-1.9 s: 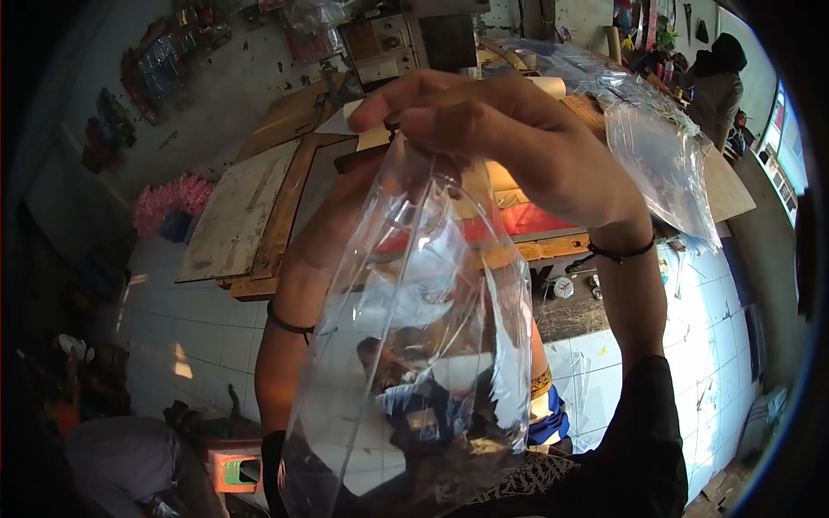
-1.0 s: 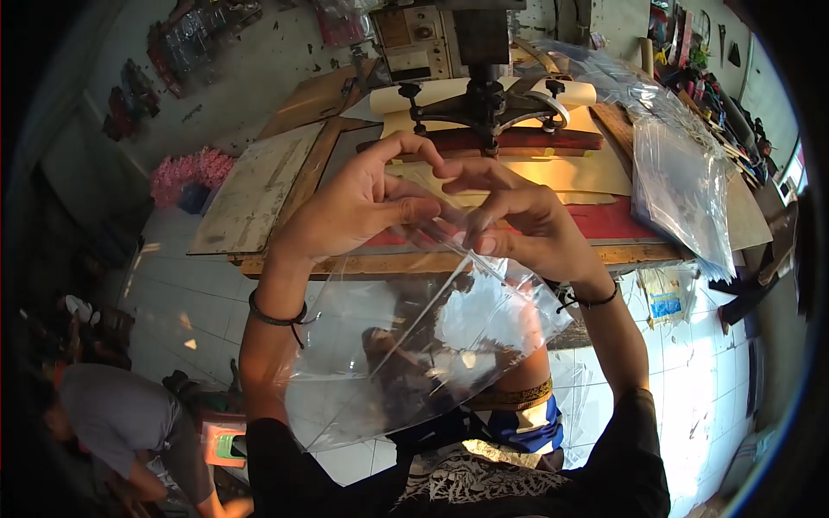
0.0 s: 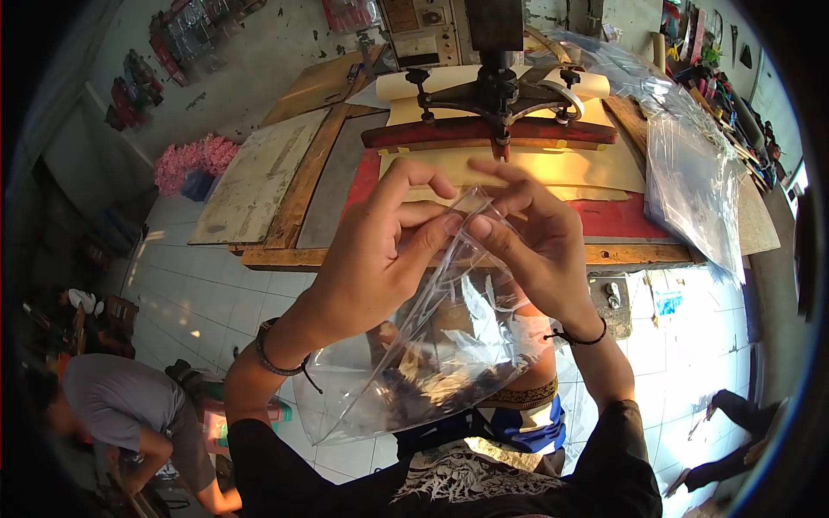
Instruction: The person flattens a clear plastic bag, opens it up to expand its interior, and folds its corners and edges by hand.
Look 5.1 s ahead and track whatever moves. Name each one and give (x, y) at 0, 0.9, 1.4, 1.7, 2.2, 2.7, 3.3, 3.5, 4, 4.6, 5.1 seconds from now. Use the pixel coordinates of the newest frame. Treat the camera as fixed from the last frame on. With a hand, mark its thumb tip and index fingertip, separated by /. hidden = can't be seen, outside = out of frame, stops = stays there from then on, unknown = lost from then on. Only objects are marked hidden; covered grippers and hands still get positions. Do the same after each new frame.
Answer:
clear plastic bag: (427, 330) (449, 308) (458, 300) (453, 299) (460, 295) (465, 301) (498, 307) (514, 296) (510, 297) (513, 308) (505, 302)
left hand: (450, 223)/(446, 193) (431, 311)/(439, 268) (384, 316)/(382, 305) (356, 342)/(355, 313) (374, 331)/(368, 288) (372, 319)/(377, 296) (347, 273)/(387, 294) (379, 303)/(414, 266) (412, 221)/(432, 236) (428, 246)/(459, 195) (477, 301)/(424, 211)
right hand: (473, 225)/(481, 217) (526, 217)/(532, 214) (586, 195)/(586, 194) (606, 185)/(598, 189) (636, 195)/(626, 203) (646, 210)/(636, 219) (664, 230)/(654, 241) (667, 236)/(655, 242) (669, 240)/(674, 246) (496, 239)/(506, 218) (497, 211)/(511, 201)

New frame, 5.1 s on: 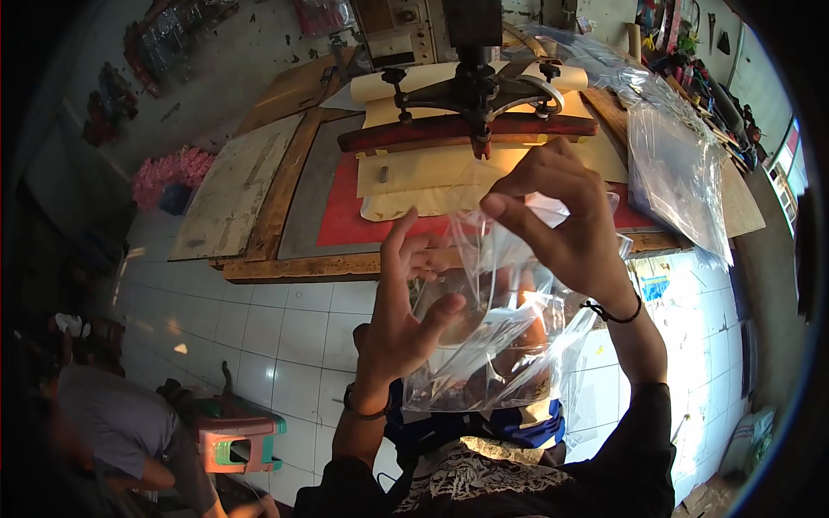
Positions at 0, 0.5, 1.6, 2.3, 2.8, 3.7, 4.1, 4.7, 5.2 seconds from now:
clear plastic bag: (499, 304) (492, 301) (457, 236) (479, 176) (357, 244) (249, 369) (353, 363) (375, 367) (372, 368)
left hand: (471, 306)/(407, 215) (452, 386)/(414, 306) (446, 354)/(406, 308) (369, 345)/(350, 319) (223, 299)/(205, 284) (107, 385)/(134, 345) (264, 325)/(306, 317) (306, 333)/(342, 325) (315, 332)/(347, 315)
right hand: (487, 212)/(500, 201) (491, 187)/(500, 179) (641, 81)/(623, 64) (688, 127)/(679, 101) (683, 165)/(667, 148) (227, 339)/(199, 328) (316, 330)/(323, 320) (353, 353)/(354, 341) (353, 352)/(348, 336)

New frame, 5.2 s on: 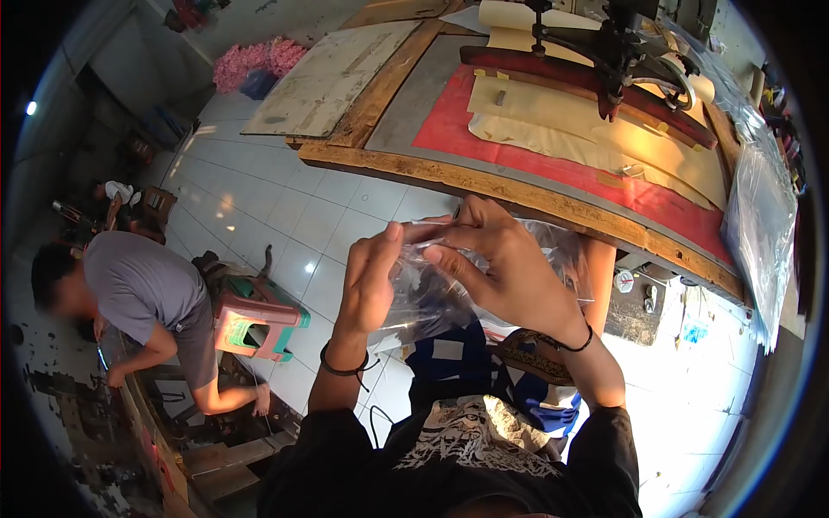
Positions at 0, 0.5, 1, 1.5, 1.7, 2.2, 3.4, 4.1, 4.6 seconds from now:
clear plastic bag: (447, 287) (452, 287) (458, 283) (462, 270) (463, 268) (441, 271) (475, 294) (467, 280) (454, 303)
left hand: (399, 228)/(436, 222) (442, 258)/(452, 215) (440, 254)/(455, 211) (418, 237)/(445, 211) (412, 240)/(424, 240) (345, 223)/(364, 232) (323, 244)/(333, 246) (431, 296)/(422, 289) (437, 294)/(440, 276)
right hand: (434, 263)/(432, 244) (445, 264)/(433, 244) (448, 265)/(441, 240) (452, 244)/(473, 205) (446, 256)/(462, 231) (507, 286)/(494, 219) (571, 274)/(577, 263) (506, 279)/(509, 257) (467, 323)/(466, 303)

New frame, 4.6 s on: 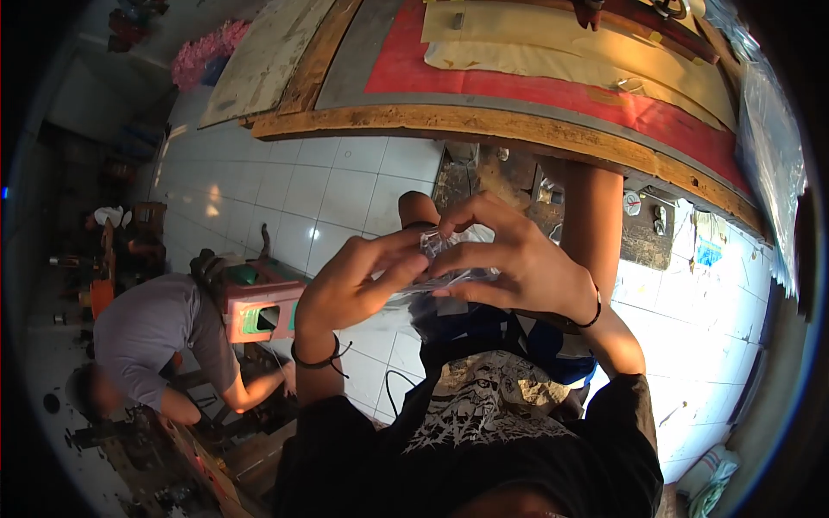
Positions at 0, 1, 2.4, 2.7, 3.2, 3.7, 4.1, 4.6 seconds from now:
clear plastic bag: (434, 272) (435, 285) (449, 283) (450, 270) (460, 256) (462, 93) (534, 141) (582, 174)
left hand: (413, 263)/(417, 238) (447, 259)/(430, 250) (444, 286)/(434, 255) (411, 297)/(398, 279) (377, 298)/(339, 275) (260, 200)/(287, 181) (438, 148)/(441, 145) (527, 197)/(528, 198)
right hand: (451, 295)/(445, 274) (470, 264)/(492, 254) (459, 241)/(466, 235) (495, 203)/(490, 208) (566, 170)/(584, 151) (738, 239)/(742, 72) (647, 301)/(662, 240) (634, 298)/(644, 275)

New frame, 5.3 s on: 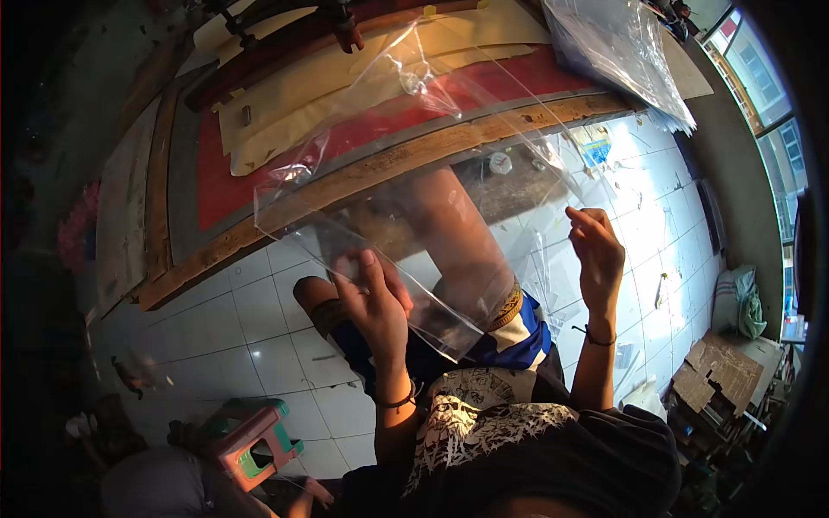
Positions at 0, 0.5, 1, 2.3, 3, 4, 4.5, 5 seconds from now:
clear plastic bag: (427, 188) (412, 175) (420, 186) (444, 201) (448, 205) (440, 197) (441, 203) (448, 204)
left hand: (368, 250)/(371, 248) (363, 256)/(377, 253) (381, 258)/(395, 252) (341, 208)/(317, 189) (329, 193)/(327, 165) (319, 190)/(316, 169) (340, 188)/(322, 165) (410, 273)/(389, 254)
right hand: (569, 235)/(565, 211) (552, 204)/(544, 147) (443, 201)/(433, 135) (385, 195)/(352, 165) (367, 183)/(347, 138) (450, 104)/(477, 58) (369, 190)/(352, 144) (370, 168)/(362, 132)

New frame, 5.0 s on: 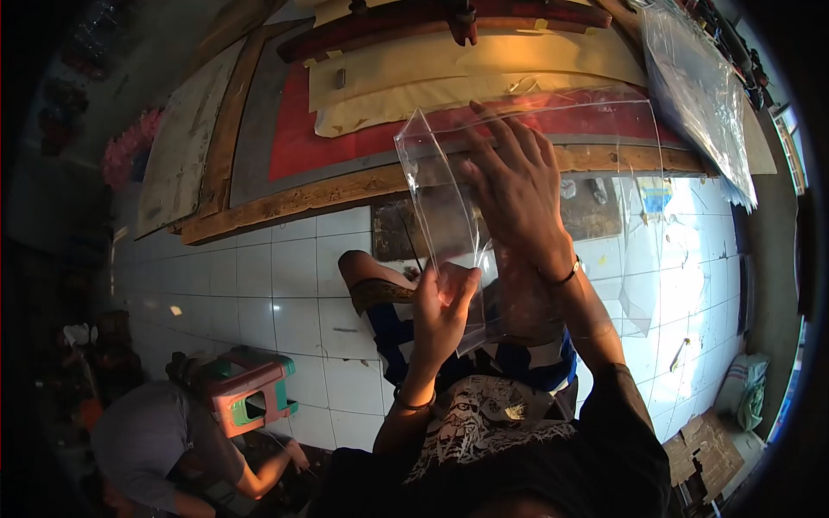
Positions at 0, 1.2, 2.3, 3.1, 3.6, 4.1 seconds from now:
clear plastic bag: (531, 220) (537, 232) (539, 269) (540, 269) (545, 267) (552, 259)
left hand: (475, 276)/(458, 252) (467, 255)/(473, 252) (449, 219)/(449, 197) (469, 231)/(464, 208) (459, 228)/(446, 194) (445, 230)/(429, 179)
right hand: (466, 165)/(467, 128) (474, 220)/(475, 185) (468, 261)/(460, 257) (464, 268)/(462, 263) (467, 266)/(471, 244) (478, 216)/(467, 178)

